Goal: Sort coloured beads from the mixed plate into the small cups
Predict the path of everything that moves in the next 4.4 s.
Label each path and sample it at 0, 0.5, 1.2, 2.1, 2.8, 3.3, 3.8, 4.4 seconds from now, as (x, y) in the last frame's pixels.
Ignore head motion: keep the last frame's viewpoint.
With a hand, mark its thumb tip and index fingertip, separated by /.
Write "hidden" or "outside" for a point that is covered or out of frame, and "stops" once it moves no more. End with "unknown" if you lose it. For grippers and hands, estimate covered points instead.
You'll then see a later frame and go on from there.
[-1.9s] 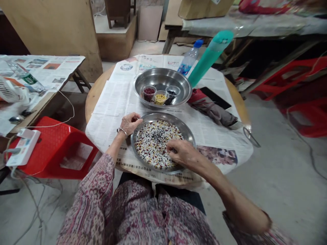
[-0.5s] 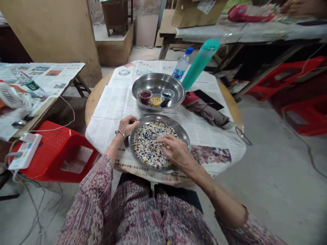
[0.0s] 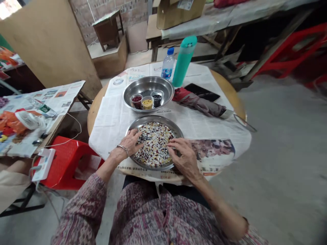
left hand: (142, 145)/(143, 135) (159, 145)/(161, 143) (154, 157)/(157, 142) (168, 158)/(170, 156) (158, 133)/(157, 130) (159, 161)/(163, 149) (170, 145)/(174, 133) (157, 139)/(151, 128)
right hand: (169, 147)/(166, 146) (173, 147)/(167, 144) (174, 146)/(169, 140) (176, 145)/(169, 139) (175, 145)/(169, 138) (174, 146)/(169, 139) (176, 145)/(171, 138) (174, 146)/(169, 140)

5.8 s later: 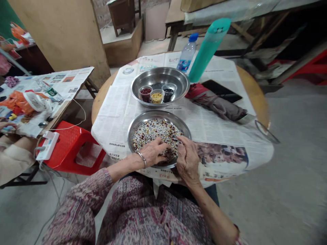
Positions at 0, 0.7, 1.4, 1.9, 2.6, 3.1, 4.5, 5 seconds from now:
left hand: (166, 159)/(169, 148) (151, 138)/(150, 134) (169, 143)/(170, 141) (161, 161)/(159, 151) (159, 134)/(158, 127) (174, 144)/(177, 142) (170, 143)/(168, 125) (172, 152)/(175, 134)

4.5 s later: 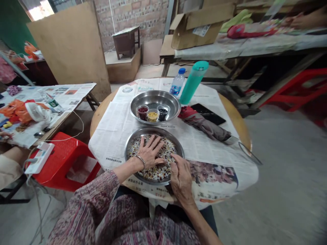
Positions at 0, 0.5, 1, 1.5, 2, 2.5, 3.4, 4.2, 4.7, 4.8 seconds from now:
small black bead: hidden hidden hidden hidden hidden (155, 157) (158, 157) (159, 154) (143, 154) (143, 155)
left hand: (166, 160)/(164, 142) (168, 170)/(171, 152) (163, 163)/(157, 144) (142, 159)/(144, 160) (142, 159)/(145, 161) (148, 154)/(151, 153) (139, 149)/(141, 151) (142, 150)/(147, 150) (144, 150)/(147, 151) (145, 150)/(148, 151)
right hand: (173, 164)/(170, 155) (173, 164)/(170, 154) (180, 168)/(176, 156) (173, 164)/(171, 157) (155, 165)/(154, 166) (157, 159)/(155, 158) (158, 158)/(155, 158) (161, 155)/(158, 152) (146, 156)/(142, 153) (145, 156)/(142, 154)

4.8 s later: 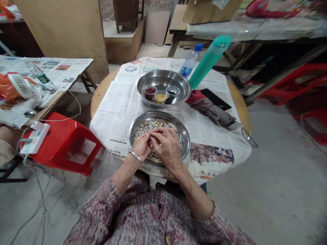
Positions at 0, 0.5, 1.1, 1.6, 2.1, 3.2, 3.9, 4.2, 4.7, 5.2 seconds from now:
small black bead: (151, 135) (159, 136) (171, 92) hidden hidden hidden hidden hidden hidden hidden
small black bead: hidden hidden hidden hidden hidden (170, 128) (170, 135) (169, 135) (171, 132) (169, 132)
left hand: (152, 131)/(156, 131) (150, 134)/(154, 131) (151, 134)/(150, 135) (149, 137)/(146, 129) (150, 135)/(152, 136) (152, 135)/(154, 135) (155, 138)/(158, 135) (155, 138)/(158, 135) stops
right hand: (153, 136)/(150, 135) (161, 135)/(159, 136) (172, 91)/(170, 86) (173, 132)/(169, 131) (168, 130)/(165, 130) (171, 129)/(169, 129) (170, 135)/(167, 134) (171, 135)/(167, 136) (172, 133)/(170, 133) (167, 132)/(168, 135)

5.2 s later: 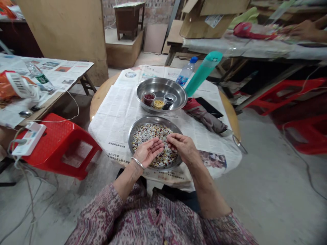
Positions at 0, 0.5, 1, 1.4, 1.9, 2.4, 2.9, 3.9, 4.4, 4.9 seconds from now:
small black bead: (167, 137) (162, 139) (168, 98) hidden hidden hidden hidden hidden hidden hidden
left hand: (153, 141)/(159, 139) (154, 142)/(159, 139) (154, 142)/(157, 140) (153, 145)/(152, 138) (151, 142)/(150, 137) (151, 142)/(151, 137) (151, 139)/(154, 138) stops
right hand: (166, 137)/(166, 139) (162, 139)/(162, 140) (168, 98)/(167, 95) (172, 128)/(170, 128) (170, 141)/(166, 139) (169, 140)/(164, 140) (161, 133)/(158, 132) (162, 136)/(158, 134) (158, 138)/(157, 136) (160, 139)/(160, 135)

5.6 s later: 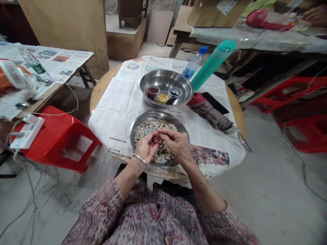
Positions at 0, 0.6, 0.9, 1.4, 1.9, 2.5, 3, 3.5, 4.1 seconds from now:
small black bead: (158, 133) (173, 93) hidden hidden hidden hidden hidden hidden hidden
small black bead: hidden hidden hidden hidden (153, 125) (154, 133) hidden hidden hidden
left hand: (154, 134)/(157, 132) (157, 140)/(158, 134) (158, 139)/(158, 137) (158, 140)/(155, 137) (157, 141)/(155, 136) (154, 135)/(158, 134) (156, 140)/(158, 135) stops
right hand: (161, 135)/(156, 132) (172, 91)/(170, 87) (158, 118)/(155, 118) (149, 125)/(145, 125) (154, 125)/(151, 125) (156, 134)/(154, 133) (151, 125)/(147, 125) (156, 125)/(152, 125) (153, 124)/(151, 126)

